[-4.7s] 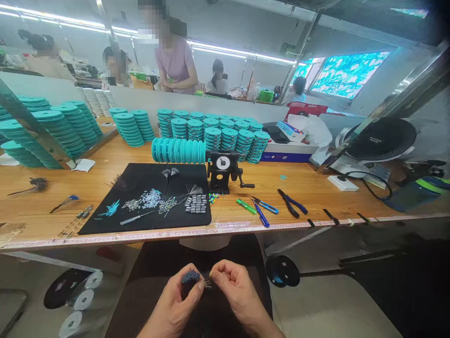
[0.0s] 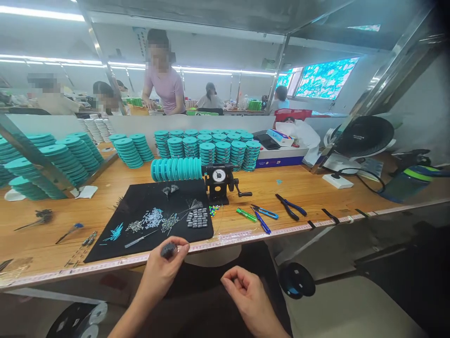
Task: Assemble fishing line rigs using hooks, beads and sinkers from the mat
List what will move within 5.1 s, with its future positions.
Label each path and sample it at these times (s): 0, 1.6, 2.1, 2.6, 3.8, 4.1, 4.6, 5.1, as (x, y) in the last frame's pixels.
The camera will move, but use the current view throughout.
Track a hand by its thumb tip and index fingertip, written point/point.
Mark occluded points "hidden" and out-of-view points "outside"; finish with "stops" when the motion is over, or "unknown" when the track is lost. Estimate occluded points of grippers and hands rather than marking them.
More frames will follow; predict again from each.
bunch of pale grey beads on wires: (197, 205) hidden hidden (202, 204) (206, 299) stops
left hand: (190, 247)/(189, 253) (194, 203)/(191, 200) (193, 197)/(191, 196) (202, 206)/(203, 204) (217, 300)/(213, 316) (216, 299)/(213, 315) (218, 299)/(215, 316) (220, 299)/(215, 317)

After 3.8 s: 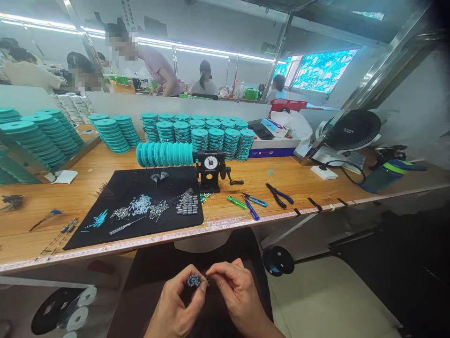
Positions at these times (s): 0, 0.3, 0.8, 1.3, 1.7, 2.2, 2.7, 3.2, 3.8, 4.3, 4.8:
bunch of pale grey beads on wires: (193, 281) (193, 281) (195, 281) (195, 282) (197, 283) (188, 286) (181, 290) (141, 266) (176, 269) (186, 211) hidden
left hand: (205, 280)/(201, 296) (204, 280)/(201, 294) (206, 280)/(202, 295) (208, 280)/(203, 296) (212, 288)/(203, 302) (210, 281)/(207, 290) (205, 284)/(204, 295) (172, 266)/(168, 274) (201, 273)/(196, 283) (190, 213)/(192, 214) (196, 214)/(196, 214)
right hand: (213, 273)/(206, 281) (212, 272)/(206, 282) (211, 272)/(206, 280) (211, 275)/(207, 283) (207, 286)/(205, 290) (213, 269)/(211, 276) (206, 282)/(204, 277) (230, 265)/(231, 263) (211, 282)/(206, 280) (222, 263)/(225, 271) (220, 265)/(224, 274)

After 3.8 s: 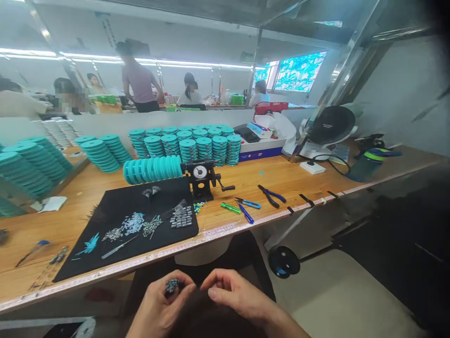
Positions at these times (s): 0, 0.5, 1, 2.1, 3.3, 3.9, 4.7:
bunch of pale grey beads on wires: (172, 286) (179, 223) hidden (178, 281) (179, 299) (185, 276) (163, 218)
left hand: (196, 286)/(193, 298) (182, 225)/(185, 225) (189, 225)/(190, 225) (199, 277)/(202, 284) (199, 288)/(202, 297) (196, 280)/(201, 271) (172, 220)/(170, 214)
right hand: (208, 294)/(203, 293) (218, 273)/(222, 280) (216, 275)/(220, 283) (207, 296)/(212, 304) (201, 287)/(199, 301) (213, 271)/(216, 280) (235, 243)/(243, 254)

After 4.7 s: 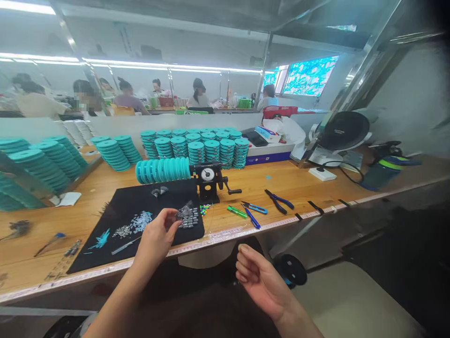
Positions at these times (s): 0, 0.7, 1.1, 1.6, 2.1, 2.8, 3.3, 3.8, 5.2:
bunch of pale grey beads on wires: (171, 219) (185, 210) stops
bunch of dark grey beads on wires: (189, 204) hidden hidden (181, 201) (194, 278) (182, 293) (185, 292) (188, 292) (187, 296)
left hand: (179, 221)/(178, 215) (178, 203)/(176, 200) (186, 206)/(184, 202) (180, 207)/(181, 207) (206, 280)/(200, 294) (212, 293)/(206, 309) unknown
right hand: (242, 248)/(249, 260) (235, 261)/(239, 270) (235, 263)/(239, 271) unknown

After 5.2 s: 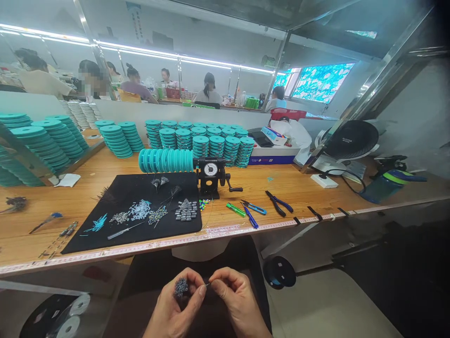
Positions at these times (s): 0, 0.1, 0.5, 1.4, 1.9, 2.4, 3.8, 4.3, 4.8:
bunch of dark grey beads on wires: (181, 287) (182, 287) (183, 286) (183, 284) (183, 285) (182, 284) (184, 287) (191, 285) (175, 291)
left hand: (207, 283)/(202, 296) (207, 283)/(202, 297) (209, 283)/(202, 297) (210, 281)/(204, 296) (208, 282)/(203, 295) (208, 282)/(204, 295) (209, 282)/(204, 296) (217, 286)/(209, 302) (208, 287)/(205, 297)
right hand: (211, 281)/(208, 285) (210, 281)/(208, 284) (213, 282)/(211, 284) (214, 279)/(212, 283) (212, 280)/(209, 283) (212, 280)/(209, 282) (210, 285)/(207, 288) (219, 281)/(216, 286) (208, 292)/(206, 289)

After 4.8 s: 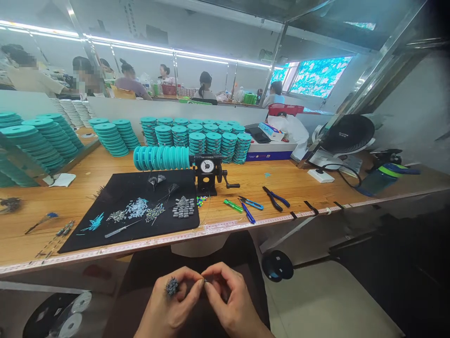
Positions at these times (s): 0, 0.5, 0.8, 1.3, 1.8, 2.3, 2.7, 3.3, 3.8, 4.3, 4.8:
dark bunch of line stoppers: (173, 188) (173, 188) (173, 188) (177, 201) (181, 216) (186, 235) (183, 278) (178, 285) (188, 293) (184, 282) (178, 283)
bunch of dark grey beads on wires: (172, 286) (148, 269) (167, 254) (169, 224) (171, 203) (172, 187) stops
left hand: (205, 281)/(203, 291) (193, 268)/(190, 283) (197, 252)/(193, 263) (186, 188)/(184, 184) (183, 202)/(180, 201) (194, 239)/(192, 239) (192, 279)/(190, 291) (198, 290)/(189, 305) (203, 292)/(196, 303) (198, 283)/(193, 296) (194, 279)/(186, 298)
right hand: (206, 286)/(204, 284) (219, 279)/(217, 280) (214, 271)/(215, 279) (234, 244)/(234, 251) (221, 258)/(222, 268) (224, 260)/(223, 269) (208, 270)/(208, 280) (204, 278)/(201, 287) (200, 280)/(197, 287) stops

